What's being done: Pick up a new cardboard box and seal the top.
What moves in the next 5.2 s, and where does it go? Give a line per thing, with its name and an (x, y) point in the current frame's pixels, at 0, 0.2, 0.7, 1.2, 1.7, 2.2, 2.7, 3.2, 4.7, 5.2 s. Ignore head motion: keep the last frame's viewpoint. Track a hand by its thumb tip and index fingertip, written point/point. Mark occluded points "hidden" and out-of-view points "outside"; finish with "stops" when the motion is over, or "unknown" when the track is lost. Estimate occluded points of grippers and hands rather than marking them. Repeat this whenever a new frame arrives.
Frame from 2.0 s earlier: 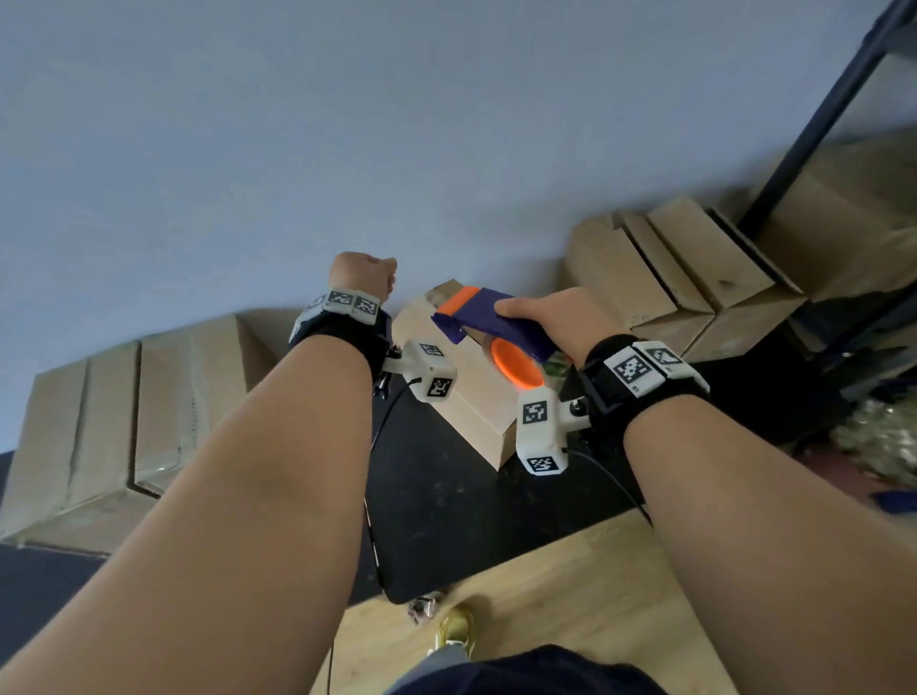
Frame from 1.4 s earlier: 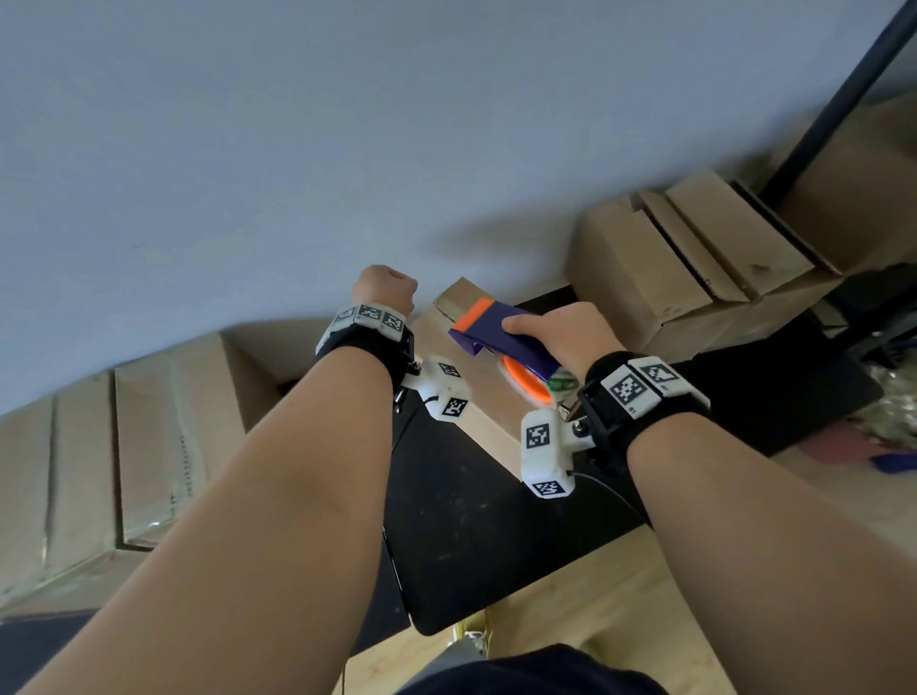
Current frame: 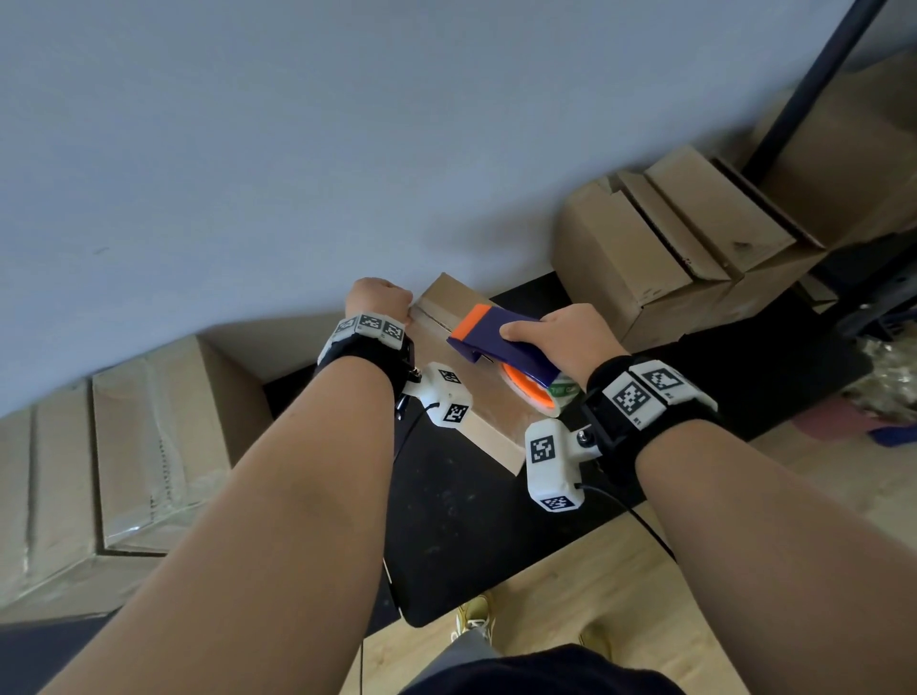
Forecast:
purple and orange tape dispenser: (512, 353) (511, 353) (512, 356) (511, 356) (524, 357) (580, 391) (581, 391) (607, 402) (649, 438) (655, 443)
left hand: (402, 303)/(409, 302) (405, 304)/(407, 308) (406, 298)/(408, 328) (422, 308)/(423, 295) (437, 320)/(441, 299) (440, 319)/(442, 298) (478, 338)/(467, 309) (495, 342)/(491, 314) (531, 355)/(521, 333) (560, 423)/(538, 350)
right hand: (502, 329)/(530, 353) (503, 331)/(530, 354) (500, 328)/(531, 352) (501, 332)/(539, 354) (518, 334)/(541, 352) (566, 361)/(600, 380) (566, 364)/(607, 385) (594, 375)/(630, 398) (646, 422)/(656, 443) (653, 423)/(662, 445)

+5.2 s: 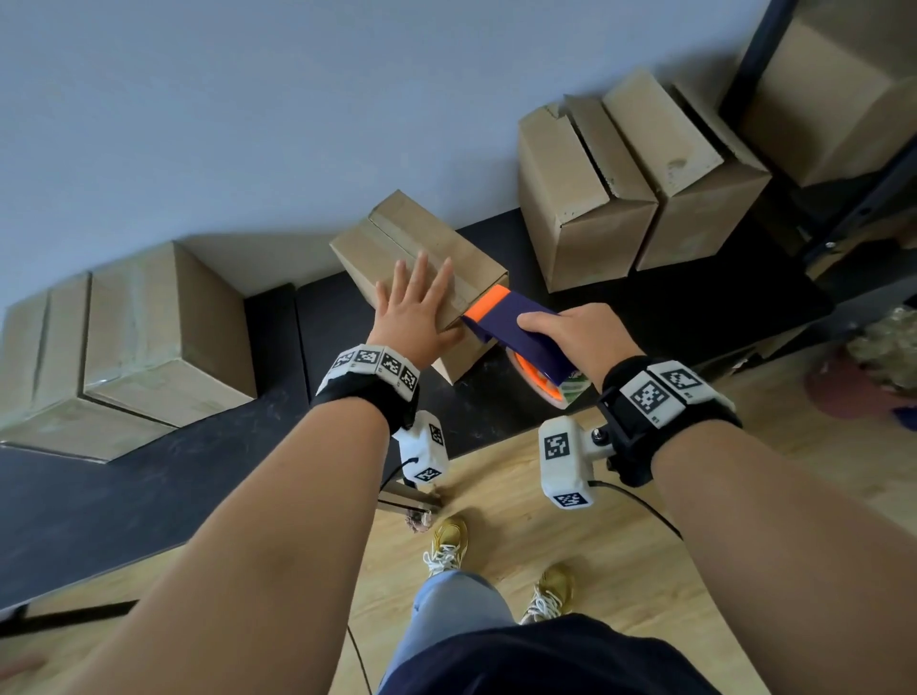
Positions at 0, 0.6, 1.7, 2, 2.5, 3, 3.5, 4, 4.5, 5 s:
small brown cardboard box: (421, 281) (421, 281) (421, 281) (421, 281) (421, 281) (421, 281) (421, 281) (413, 283) (404, 303) (424, 306)
purple and orange tape dispenser: (526, 340) (528, 340) (534, 350) (523, 345) (538, 359) (550, 356) (551, 348) (545, 333) (545, 306) (547, 266)
left hand: (464, 329)/(447, 260) (460, 318)/(457, 265) (471, 296)/(457, 263) (470, 296)/(457, 264) (478, 297)/(457, 265) (477, 302)/(463, 261) (479, 301)/(464, 264) (459, 287)/(447, 256) (453, 332)/(443, 277) (434, 249)/(445, 270)
right hand: (518, 318)/(539, 346) (524, 322)/(542, 349) (525, 332)/(551, 356) (512, 319)/(537, 343) (524, 327)/(548, 345) (546, 327)/(565, 348) (545, 321)/(567, 340) (538, 303)/(557, 328) (542, 268)/(557, 305) (549, 220)/(558, 265)

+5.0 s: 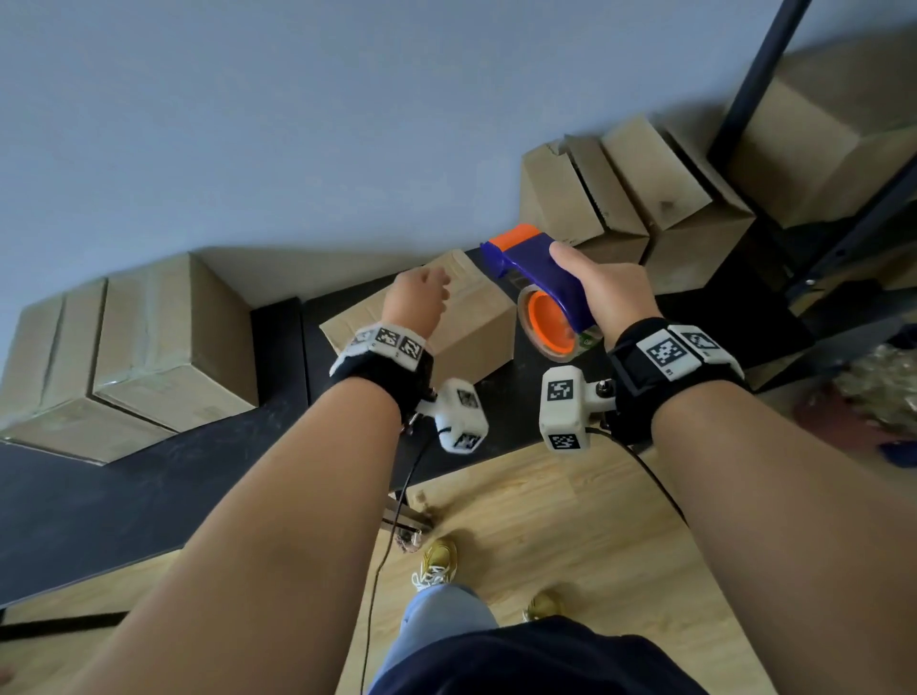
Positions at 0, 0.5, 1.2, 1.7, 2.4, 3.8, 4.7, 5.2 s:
purple and orange tape dispenser: (546, 289) (523, 276) (494, 265) (491, 264) (500, 283) (522, 291) (521, 298) (522, 305)
left hand: (440, 270)/(450, 290) (461, 224)/(473, 253) (447, 237)/(454, 252) (434, 238)/(444, 256) (439, 253)/(440, 255) (449, 241)/(441, 225) (448, 251)/(452, 253) (455, 287)/(470, 257)
right hand: (549, 248)/(556, 289) (524, 227)/(529, 271) (492, 217)/(503, 268) (491, 220)/(502, 269) (493, 248)/(515, 278) (517, 260)/(538, 289) (513, 267)/(536, 296) (516, 275)/(539, 303)

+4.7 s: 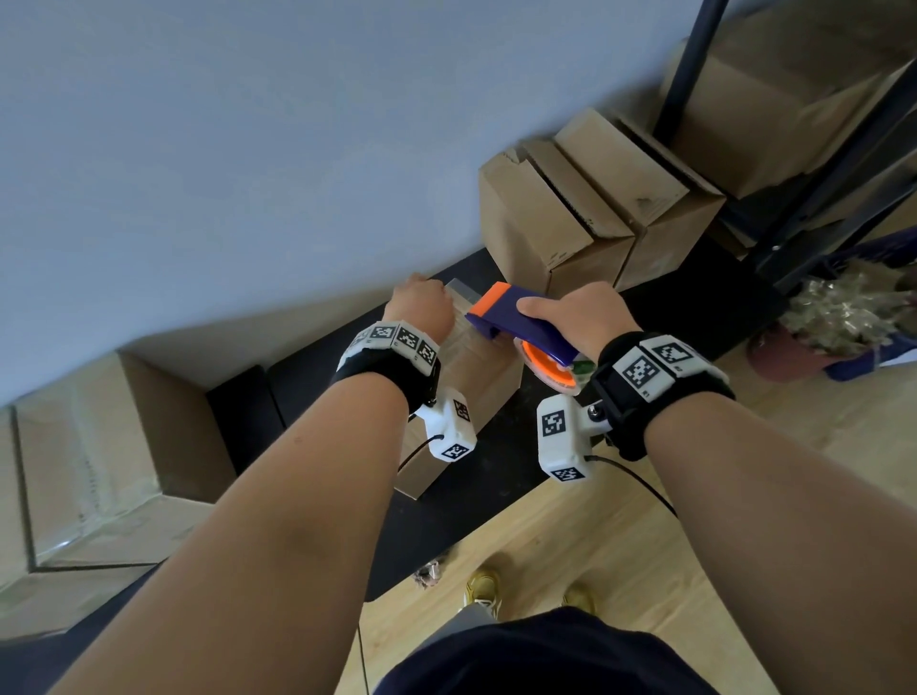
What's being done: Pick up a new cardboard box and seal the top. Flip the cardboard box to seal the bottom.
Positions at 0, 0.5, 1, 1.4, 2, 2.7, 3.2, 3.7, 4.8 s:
small brown cardboard box: (438, 387) (438, 387) (438, 387) (438, 387) (438, 387) (438, 387) (438, 387) (438, 387) (403, 377)
purple and orange tape dispenser: (533, 332) (545, 349) (613, 390) (610, 396) (623, 402) (625, 406) (615, 391) (631, 403) (574, 402)
left hand: (434, 291)/(435, 290) (450, 329)/(457, 291) (454, 324)/(457, 288) (457, 325)/(458, 289) (501, 334)/(481, 303) (505, 333)/(480, 305) (520, 339)/(481, 307) (526, 342)/(481, 307) (470, 410)/(475, 374)
right hand: (519, 301)/(548, 327) (528, 312)/(557, 336) (583, 345)/(612, 370) (575, 351)/(607, 379) (590, 365)/(610, 387) (586, 363)/(612, 378) (576, 345)/(601, 358) (602, 360)/(627, 382) (543, 334)/(523, 321)

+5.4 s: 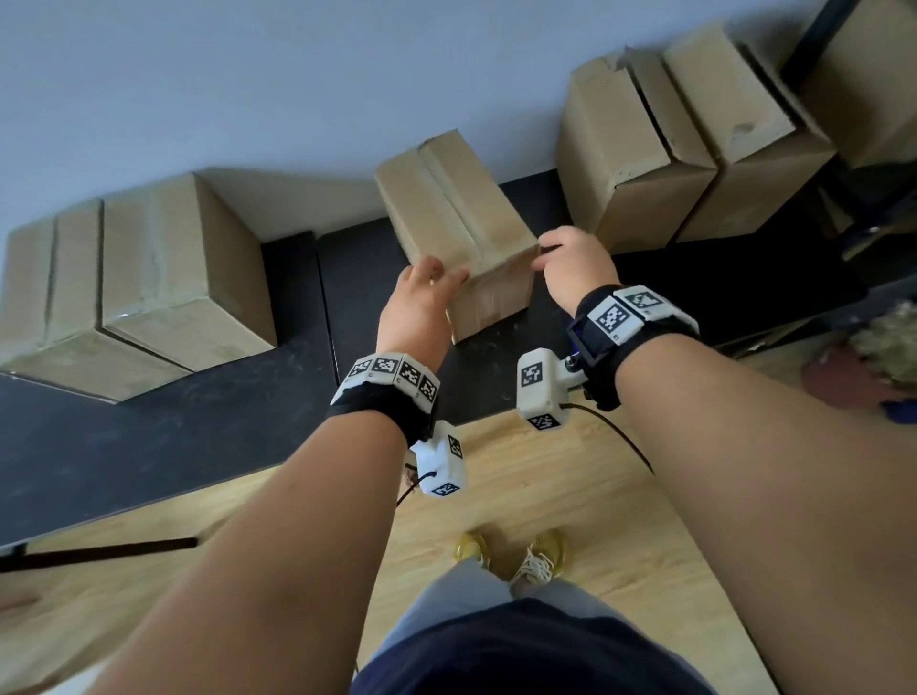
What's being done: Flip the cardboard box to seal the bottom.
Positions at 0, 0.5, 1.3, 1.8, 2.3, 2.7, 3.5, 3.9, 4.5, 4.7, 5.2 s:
left hand: (428, 314)/(461, 271) (436, 310)/(439, 276) (436, 295)/(437, 264) (403, 281)/(419, 265) (421, 272)/(419, 278) (420, 267)/(418, 274) (426, 278)/(429, 273) (419, 282)/(421, 282) (434, 281)/(425, 284) (456, 272)/(423, 291) (441, 278)/(421, 275)
right hand: (554, 263)/(535, 240) (519, 270)/(531, 247) (544, 296)/(532, 288) (545, 259)/(516, 243) (547, 265)/(510, 255) (539, 266)/(513, 259) (522, 264)/(521, 278) (524, 270)/(520, 271) (470, 272)/(513, 263) (470, 269)/(509, 256) (509, 271)/(517, 269)

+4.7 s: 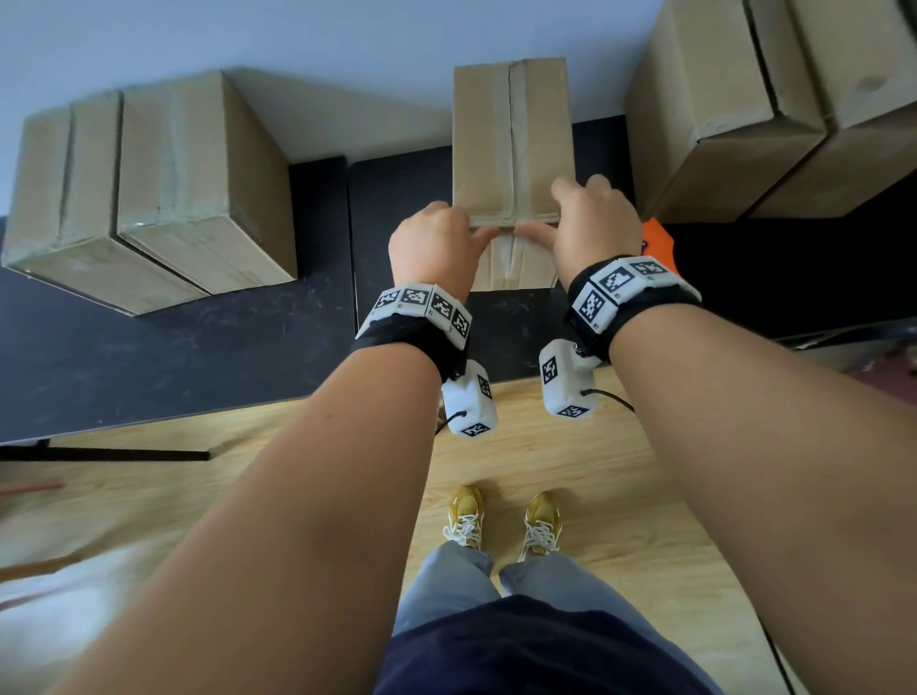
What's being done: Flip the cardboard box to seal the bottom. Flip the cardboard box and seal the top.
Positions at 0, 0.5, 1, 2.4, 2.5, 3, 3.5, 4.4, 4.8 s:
small brown cardboard box: (513, 173) (513, 173) (513, 173) (472, 231) (474, 231) (473, 225) (473, 225) (480, 241) (475, 246)
purple and orange tape dispenser: (651, 251) (651, 251) (651, 251) (651, 251) (651, 251) (651, 251) (651, 251) (652, 273) (646, 274)
left hand: (499, 221)/(459, 238) (481, 225)/(460, 219) (447, 234)/(459, 226) (538, 229)/(534, 185) (541, 233)/(537, 190) (537, 235)/(532, 188) (552, 226)/(558, 182) (559, 225)/(557, 187) (553, 212)/(538, 177)
right hand: (516, 219)/(561, 209) (559, 226)/(569, 225) (578, 225)/(567, 224) (596, 222)/(593, 197) (600, 214)/(594, 188) (585, 205)/(567, 230) (563, 201)/(557, 201) (613, 296)/(648, 289) (654, 277)/(649, 290)

